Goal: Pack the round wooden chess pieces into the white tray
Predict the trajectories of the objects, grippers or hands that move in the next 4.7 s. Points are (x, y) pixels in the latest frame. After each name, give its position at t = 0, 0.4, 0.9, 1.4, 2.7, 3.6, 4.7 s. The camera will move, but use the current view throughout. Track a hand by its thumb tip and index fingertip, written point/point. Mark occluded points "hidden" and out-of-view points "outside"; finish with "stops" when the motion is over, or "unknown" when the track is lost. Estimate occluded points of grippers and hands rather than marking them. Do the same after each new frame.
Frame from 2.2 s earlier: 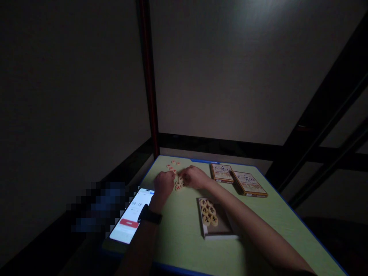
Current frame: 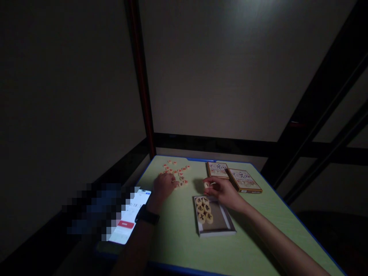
round wooden chess piece, black character: (206, 185) (206, 185) (202, 189) (205, 186) (206, 214) (204, 225) (203, 227)
round wooden chess piece, black character: hidden (176, 182) (186, 184) (198, 186) hidden hidden hidden
left hand: (175, 182)/(174, 183) (176, 183)/(177, 182) (201, 188)/(198, 185) (200, 187)/(201, 185) (195, 183)/(198, 182) (200, 191)/(202, 186) (201, 192)/(202, 188)
right hand: (204, 191)/(203, 185) (205, 188)/(203, 183) (200, 193)/(198, 188) (202, 189)/(203, 185) (204, 220)/(198, 209) (202, 236)/(200, 226) (203, 245)/(200, 223)

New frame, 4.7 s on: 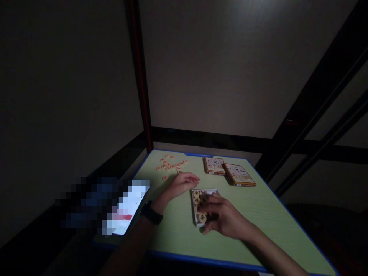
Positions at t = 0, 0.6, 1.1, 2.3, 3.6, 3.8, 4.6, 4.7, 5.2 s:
round wooden chess piece, black character: hidden hidden hidden (182, 176) (216, 216) (215, 218) (207, 218) stops
left hand: (198, 186)/(200, 182) (195, 192)/(198, 189) (195, 192)/(198, 190) (174, 175)/(181, 170) (180, 176)/(181, 175) stops
right hand: (200, 235)/(197, 215) (203, 230)/(204, 218) (204, 228)/(204, 217) (185, 178)/(182, 178) (217, 207)/(218, 215) (220, 213)/(220, 221) (212, 211)/(209, 212) (212, 211)/(208, 211) (211, 228)/(210, 220)

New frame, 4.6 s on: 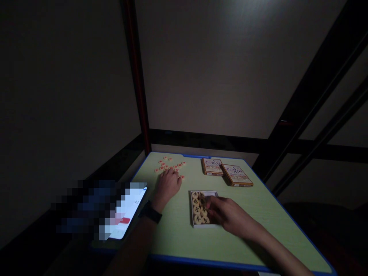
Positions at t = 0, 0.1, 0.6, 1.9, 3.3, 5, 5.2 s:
round wooden chess piece, black character: (183, 177) (183, 177) (183, 177) (187, 175) (204, 219) stops
left hand: (179, 177)/(178, 178) (179, 177)/(178, 178) (179, 178)/(177, 178) (188, 179)/(190, 169) (196, 186)/(196, 186) (177, 180)/(180, 180) (194, 185)/(194, 188)
right hand: (211, 212)/(207, 213) (210, 212)/(206, 212) (210, 229)/(209, 221) (219, 209)/(214, 204) (203, 228)/(201, 215) (184, 166)/(180, 169) (182, 163)/(180, 166)

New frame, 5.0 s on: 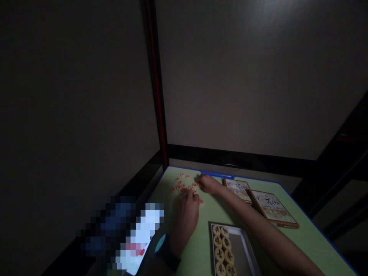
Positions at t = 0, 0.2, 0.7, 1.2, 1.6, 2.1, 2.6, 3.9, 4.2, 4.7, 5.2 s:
round wooden chess piece, red character: hidden hidden (179, 176) (187, 176) (194, 176) (212, 191) (241, 214) hidden hidden (236, 230) (232, 232)
left hand: (195, 203)/(198, 203) (215, 215)/(215, 219) (223, 224)/(220, 231) (219, 221)/(218, 229) (212, 212)/(213, 221) (224, 204)/(226, 214) (235, 210)/(233, 210) (225, 213)/(224, 225) (225, 212)/(224, 226) unknown
right hand: (202, 185)/(198, 187) (201, 182)/(198, 183) (184, 177)/(180, 180) (179, 182)/(175, 180) (198, 179)/(194, 177) (241, 230)/(232, 226) (244, 221)/(241, 208) (234, 235)/(229, 235) (234, 235)/(227, 231) (236, 233)/(235, 231) (232, 239)/(228, 231)

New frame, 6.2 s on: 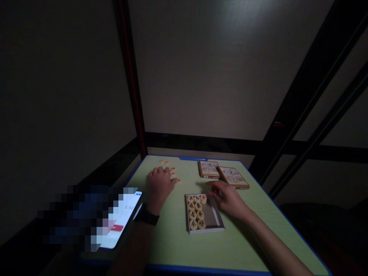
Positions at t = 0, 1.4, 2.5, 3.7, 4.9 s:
round wooden chess piece, red character: (167, 162) (167, 162) (158, 160) (163, 158) (200, 182)
left hand: (175, 178)/(168, 174) (164, 182)/(168, 181) (167, 183)/(172, 183) (173, 174)/(174, 172) (198, 177)/(196, 183)
right hand: (211, 192)/(205, 187) (183, 173)/(176, 173) (163, 165)/(160, 167) (165, 160)/(161, 159) (197, 187)/(198, 182)

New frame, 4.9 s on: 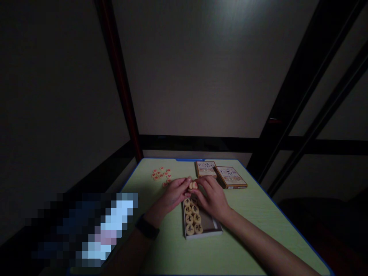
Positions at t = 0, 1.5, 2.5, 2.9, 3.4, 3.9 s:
round wooden chess piece, red character: (195, 185) (199, 182) (206, 194) (206, 195) (206, 197) (206, 199)
left hand: (193, 179)/(192, 185) (193, 182)/(195, 181) (196, 186)/(197, 189) (196, 192)/(201, 199) stops
right hand: (193, 189)/(194, 184) (198, 185)/(198, 182) (207, 195)/(203, 194) (207, 200)/(203, 202) (208, 199)/(206, 201) (208, 205)/(205, 200)

